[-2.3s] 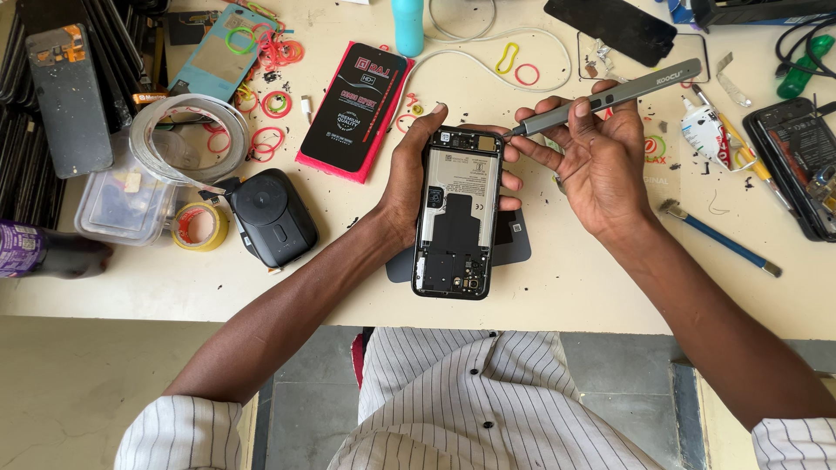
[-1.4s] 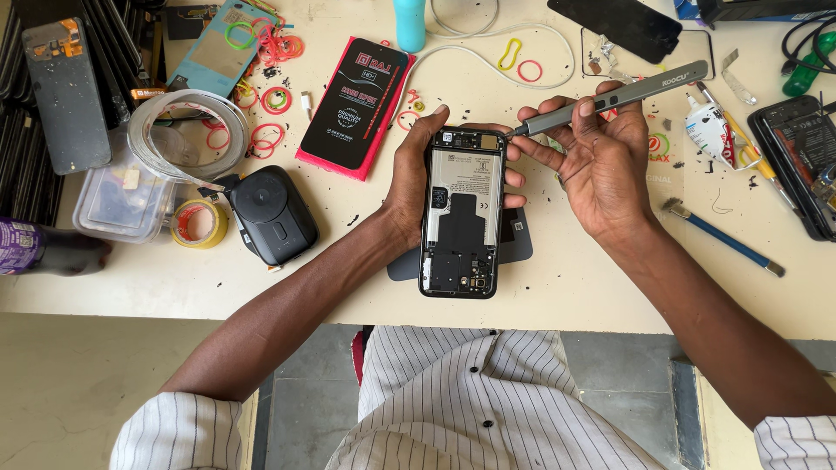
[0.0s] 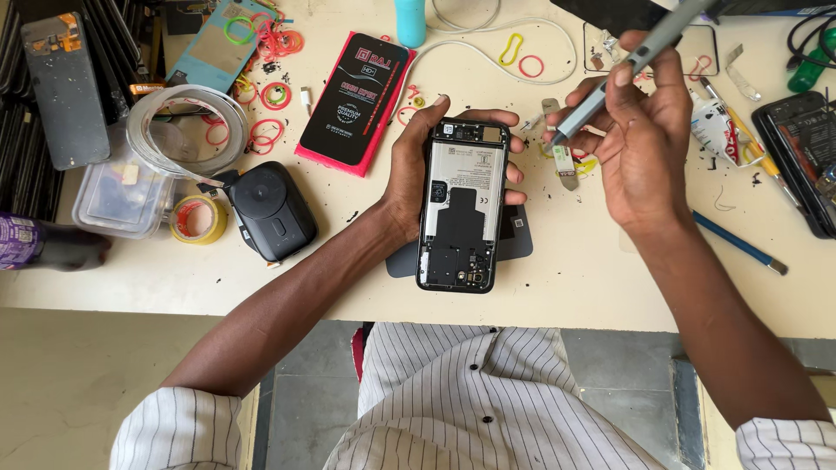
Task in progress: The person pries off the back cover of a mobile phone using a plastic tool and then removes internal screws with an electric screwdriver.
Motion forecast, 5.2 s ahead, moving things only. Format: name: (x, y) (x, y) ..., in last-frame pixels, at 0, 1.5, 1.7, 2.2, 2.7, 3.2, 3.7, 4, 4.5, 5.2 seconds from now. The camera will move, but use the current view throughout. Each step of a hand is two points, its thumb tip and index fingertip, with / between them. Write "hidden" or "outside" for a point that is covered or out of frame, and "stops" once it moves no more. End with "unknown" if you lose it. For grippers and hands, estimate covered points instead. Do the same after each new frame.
black smartphone with exposed internals: (462, 205) (464, 207) (461, 207) (461, 207) (463, 207) (464, 211) (464, 215) (468, 219) (468, 221) (461, 225)
gray electric screwdriver: (630, 68) (639, 76) (635, 81) (632, 82) (630, 82) (628, 82) (627, 78) (627, 76) (617, 79) (612, 80)
left hand: (444, 94)/(517, 120) (443, 98)/(515, 120) (441, 98)/(513, 123) (441, 101)/(511, 125) (453, 101)/(513, 126) (503, 157)/(509, 129) (499, 147)/(508, 134) (500, 152)/(511, 136) (491, 169)/(505, 137) (501, 170)/(509, 149)
right hand: (623, 71)/(626, 54) (596, 89)/(617, 68) (592, 91)/(614, 72) (595, 92)/(609, 76) (594, 92)/(607, 80) (589, 95)/(604, 78) (587, 93)/(604, 74) (592, 90)/(603, 77) (592, 91)/(600, 74) (587, 93)/(594, 73)

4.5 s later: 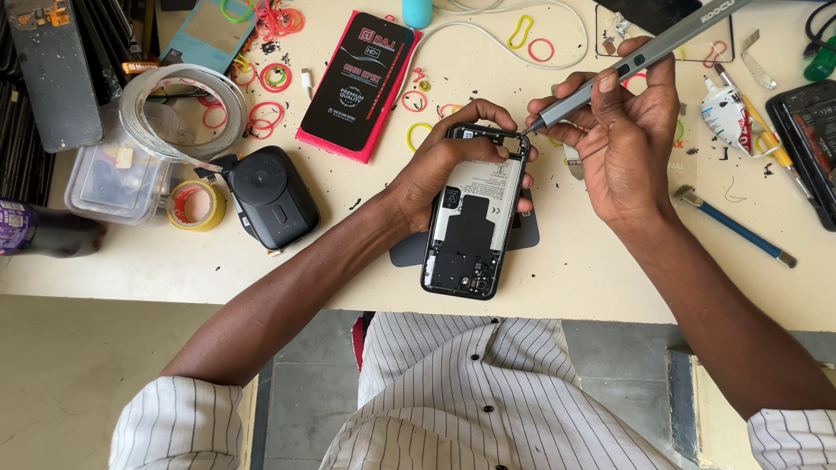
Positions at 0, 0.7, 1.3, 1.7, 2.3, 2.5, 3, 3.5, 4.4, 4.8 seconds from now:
gray electric screwdriver: (634, 65) (628, 66) (622, 67) (620, 67) (616, 66) (616, 67) (619, 66) (618, 67) stops
left hand: (499, 159)/(514, 126) (510, 159)/(518, 138) (517, 154)/(514, 149) (508, 134)/(509, 139) (504, 138)/(509, 146) (506, 158)/(519, 146) (503, 173)/(521, 149) stops
right hand: (606, 77)/(616, 59) (601, 79)/(609, 59) (590, 81)/(607, 54) stops

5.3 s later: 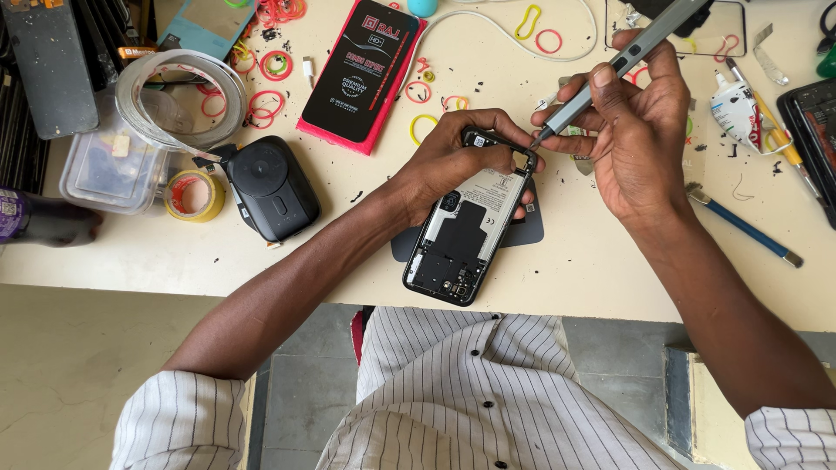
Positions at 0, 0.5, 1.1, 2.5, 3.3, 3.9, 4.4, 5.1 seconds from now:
left hand: (515, 166)/(528, 149) (527, 160)/(528, 151) (521, 147)/(520, 154) (513, 156)/(519, 151) (520, 158)/(524, 154) (515, 151)/(524, 150) (524, 163)/(521, 154) (515, 151)/(520, 154)

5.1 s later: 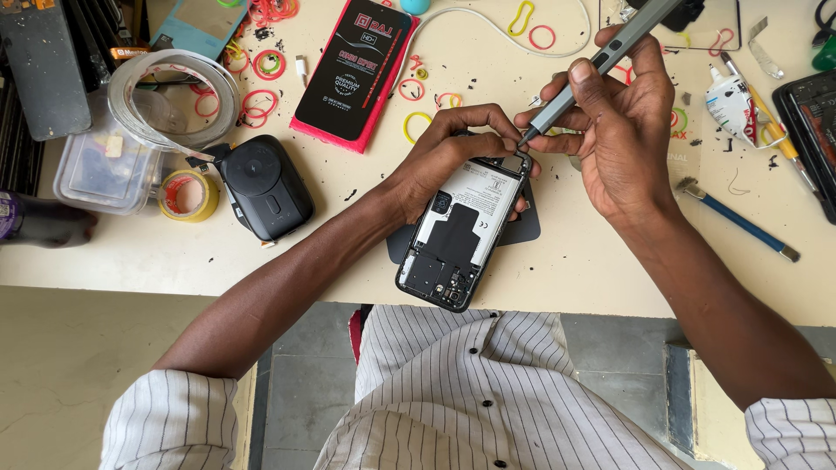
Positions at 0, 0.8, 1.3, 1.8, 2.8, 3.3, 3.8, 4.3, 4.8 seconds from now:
black smartphone with exposed internals: (462, 222) (462, 219) (461, 218) (462, 217) (469, 203) stops
gray electric screwdriver: (605, 59) (605, 63) (602, 61) (601, 62) (518, 116) stops
left hand: (508, 145)/(514, 147) (504, 149)/(515, 144) (505, 150)/(514, 146) (504, 139)/(512, 147) (487, 103)/(509, 118) (466, 66)/(502, 117) (469, 79)/(506, 122) stops
right hand: (582, 68)/(595, 38) (582, 69)/(595, 37) (586, 69)/(598, 40) (588, 68)/(597, 41) (539, 111)/(538, 90) (511, 132)/(515, 117) (515, 125)/(524, 118) (519, 123)/(528, 119) (521, 120)/(529, 117)

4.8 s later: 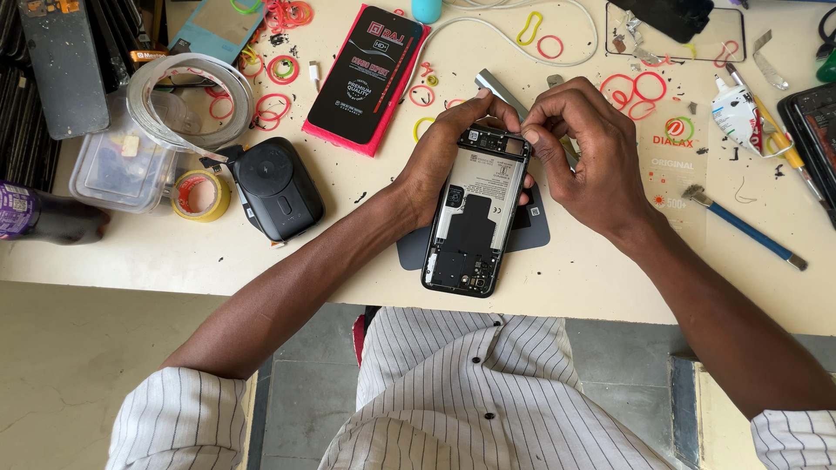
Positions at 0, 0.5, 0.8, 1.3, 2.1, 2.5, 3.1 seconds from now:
right hand: (529, 128)/(536, 126) (528, 127)/(541, 127) (533, 125)/(542, 127) (540, 123)/(546, 121) (549, 123)/(548, 121) (562, 103)/(558, 106) (587, 80)/(596, 91)

